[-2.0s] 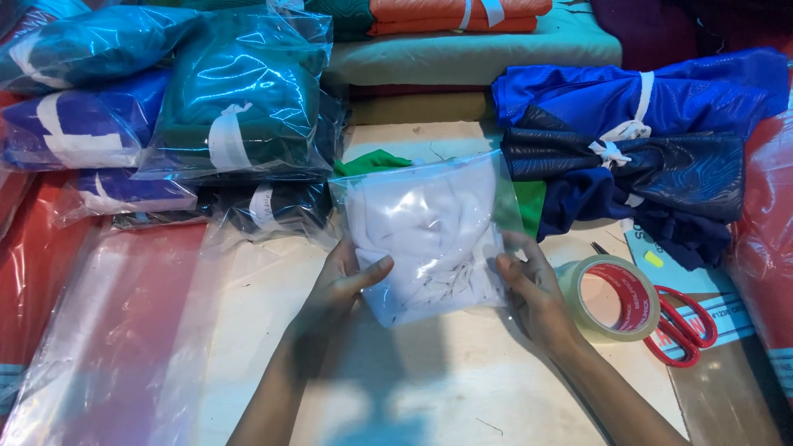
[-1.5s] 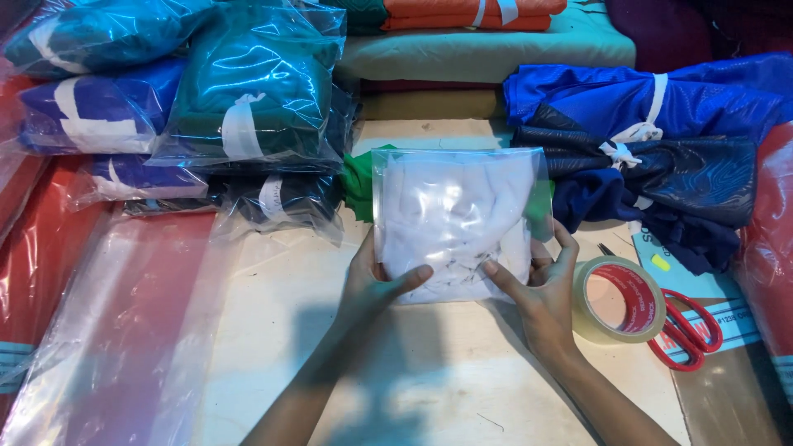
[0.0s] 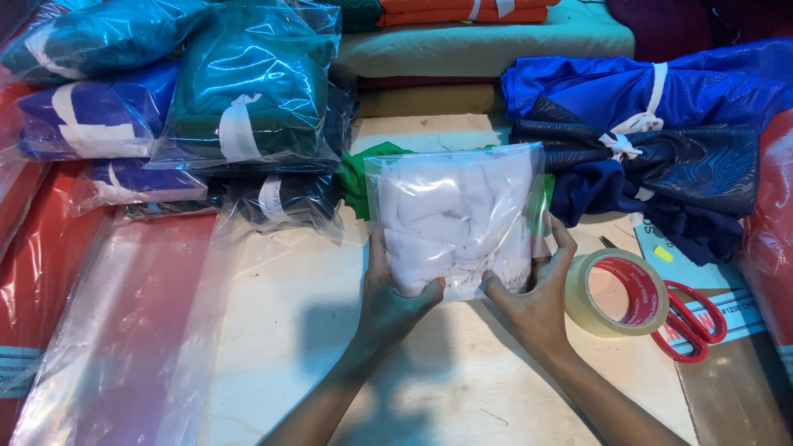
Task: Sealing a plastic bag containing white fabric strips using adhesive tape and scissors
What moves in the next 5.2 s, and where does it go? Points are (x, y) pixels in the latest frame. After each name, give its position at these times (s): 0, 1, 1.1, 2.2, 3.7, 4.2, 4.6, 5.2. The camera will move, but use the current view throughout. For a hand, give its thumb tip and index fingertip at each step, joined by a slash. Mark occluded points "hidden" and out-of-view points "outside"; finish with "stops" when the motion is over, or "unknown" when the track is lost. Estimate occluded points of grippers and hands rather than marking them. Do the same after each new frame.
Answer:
clear plastic bag of white fabric strips: (456, 223) (455, 225) (456, 224) (442, 251) (443, 273) (440, 275) (444, 268) (448, 277)
left hand: (457, 276)/(390, 215) (458, 279)/(391, 221) (456, 278)/(390, 223) (386, 234)/(385, 230) (373, 232)/(387, 242) (339, 227)/(361, 232) (368, 242)/(383, 235) (365, 221)/(388, 243)
right hand: (480, 273)/(547, 210) (455, 281)/(548, 215) (463, 278)/(551, 214) (486, 274)/(483, 226) (515, 245)/(492, 238) (497, 250)/(496, 256) (518, 245)/(514, 261) (509, 248)/(505, 262)

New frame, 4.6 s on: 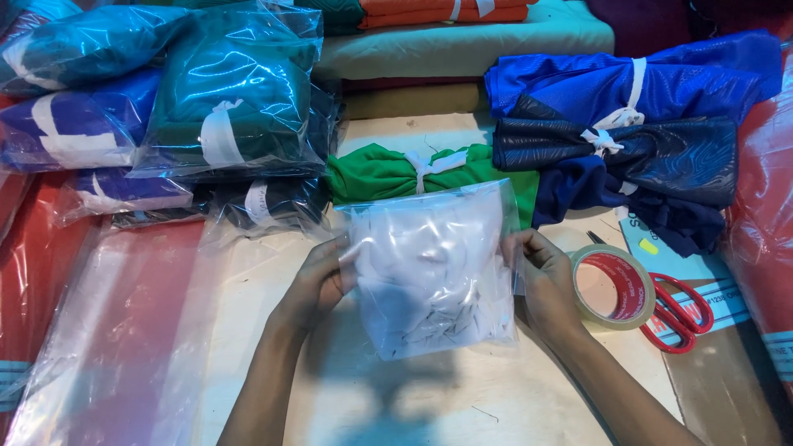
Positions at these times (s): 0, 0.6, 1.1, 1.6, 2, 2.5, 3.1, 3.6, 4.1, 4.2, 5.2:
clear plastic bag of white fabric strips: (429, 269) (433, 278) (432, 278) (434, 281) (430, 279) (425, 279) stops
roll of clear tape with red core: (606, 287) (606, 287) (606, 287) (606, 287) (606, 287) (606, 287) (559, 274) (444, 263) (406, 266) (404, 264) (401, 280)
left hand: (354, 245)/(370, 238) (349, 224)/(374, 246) (348, 230)/(371, 245) (360, 233)/(376, 233) (368, 228)/(377, 238) (370, 243)/(354, 212) (416, 308)/(417, 293) (473, 308)/(458, 262) (436, 305)/(431, 258) (436, 304)/(430, 264) (437, 311)/(426, 284)
right hand: (503, 243)/(500, 259) (495, 246)/(491, 261) (498, 249)/(492, 273) (517, 231)/(500, 264) (494, 253)/(507, 213) (551, 288)/(564, 251) (565, 340)/(585, 302) (514, 317)/(536, 277) (450, 281)/(460, 264) (452, 280)/(459, 273) (477, 274)/(469, 280)

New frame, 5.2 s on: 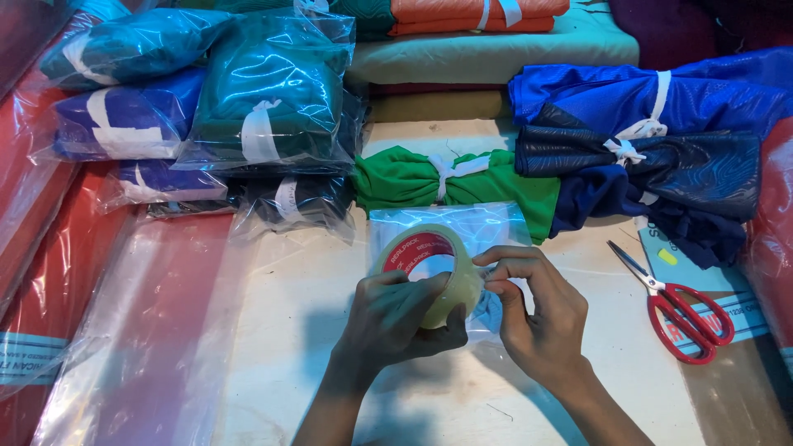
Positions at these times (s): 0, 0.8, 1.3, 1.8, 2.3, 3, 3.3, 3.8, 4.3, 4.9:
roll of clear tape with red core: (429, 275) (421, 283) (419, 282) (416, 283) (436, 267) (458, 302) (465, 303) (462, 299) (461, 298) (457, 291)
left hand: (459, 308)/(451, 281) (440, 317)/(433, 281) (436, 316)/(432, 280) (441, 324)/(433, 280) (463, 299)/(439, 245) (477, 308)/(488, 260) (478, 306)/(490, 255) (475, 303)/(475, 253) (474, 302)/(474, 245) (469, 296)/(475, 223)
right hand: (501, 273)/(493, 279) (502, 273)/(492, 282) (495, 271)/(492, 275) (500, 263)/(494, 273) (504, 237)/(505, 242) (470, 231)/(470, 237) (484, 223)/(478, 228) (489, 221)/(475, 226) (468, 216)/(470, 224) (482, 221)/(483, 174)

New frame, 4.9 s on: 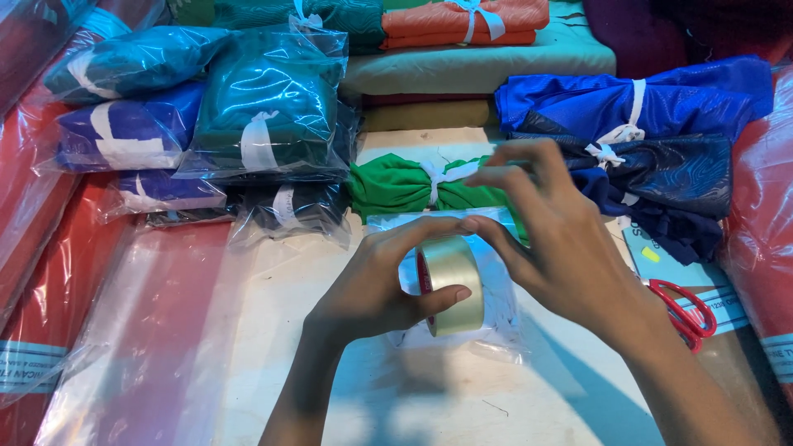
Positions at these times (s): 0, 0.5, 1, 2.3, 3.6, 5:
red-handled scissors: (674, 308) (648, 298) (649, 298) (574, 277) (518, 260) (515, 260)
left hand: (462, 292)/(466, 223) (464, 294)/(480, 214) (464, 296)/(478, 212) (452, 299)/(465, 218) stops
right hand: (472, 221)/(471, 178) (635, 326)/(665, 287) (667, 335)/(674, 281) (552, 313)/(556, 284) (507, 300)/(495, 291) (502, 294)/(490, 288)

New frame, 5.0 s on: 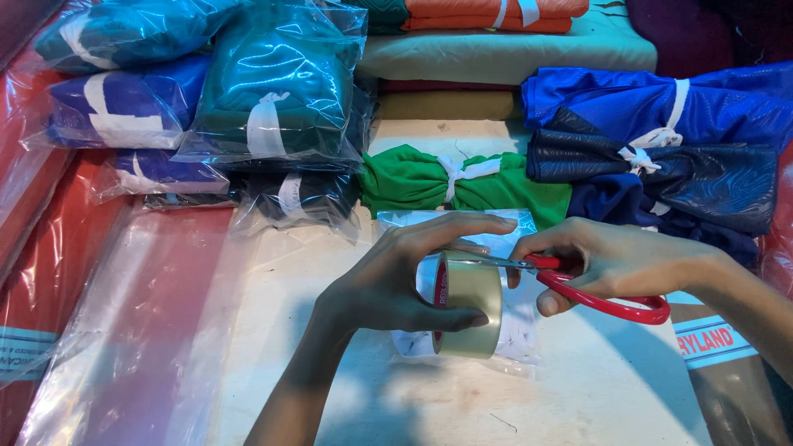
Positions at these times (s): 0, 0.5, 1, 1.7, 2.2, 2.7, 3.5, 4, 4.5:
red-handled scissors: (556, 275) (555, 273) (554, 271) (555, 270) (552, 268) (550, 268) (549, 266) (554, 269) (602, 263)
left hand: (482, 320)/(505, 225) (482, 321)/(505, 224) (481, 322)/(506, 223) (482, 322)/(506, 224) (482, 323)/(503, 223) (478, 322)/(502, 223) (479, 324)/(502, 224) (478, 325)/(500, 223) (477, 321)/(493, 205)
right hand: (533, 308)/(514, 297) (532, 307)/(503, 294) (531, 304)/(503, 292) (531, 305)/(505, 290) (529, 298)/(522, 292) (532, 307)/(513, 287) (530, 305)/(524, 282) (534, 303)/(527, 291) (572, 300)/(562, 280)

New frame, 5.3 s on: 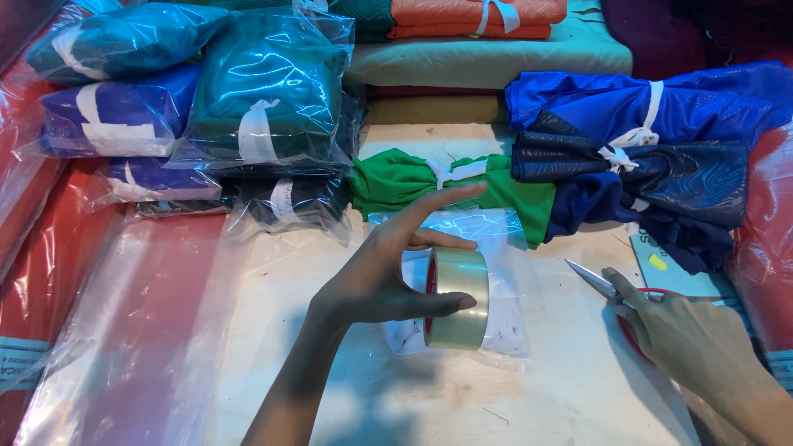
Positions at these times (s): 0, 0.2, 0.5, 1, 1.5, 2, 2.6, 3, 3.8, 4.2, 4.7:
roll of clear tape with red core: (457, 297) (457, 296) (459, 297) (591, 251) (601, 243) stops
red-handled scissors: (623, 302) (624, 303) (649, 313) (649, 313) (649, 313) (653, 351) (593, 304) (604, 311) stops
cut piece of clear tape: (462, 201) (455, 199) (448, 195) (356, 149) (356, 154) (314, 184) (371, 208) (497, 273) (466, 260) (492, 233) hidden
left hand: (470, 306)/(477, 193) (469, 296)/(468, 188) (471, 290)/(461, 179) (379, 185)/(357, 128) (370, 193)/(348, 140) (337, 209)/(306, 168) (387, 235)/(374, 194) (469, 290)/(508, 273) (453, 292)/(477, 279) (386, 238)/(376, 227) (393, 264)/(390, 293)
right hand: (627, 314)/(611, 266) (612, 311)/(619, 271) (462, 367)/(464, 315) (606, 292)/(592, 257) (593, 285)/(629, 246) (633, 355)/(658, 331) (574, 308)/(594, 294) (561, 256)/(500, 305) (469, 252)/(462, 275) (500, 243)/(494, 214) (442, 330)/(468, 277)

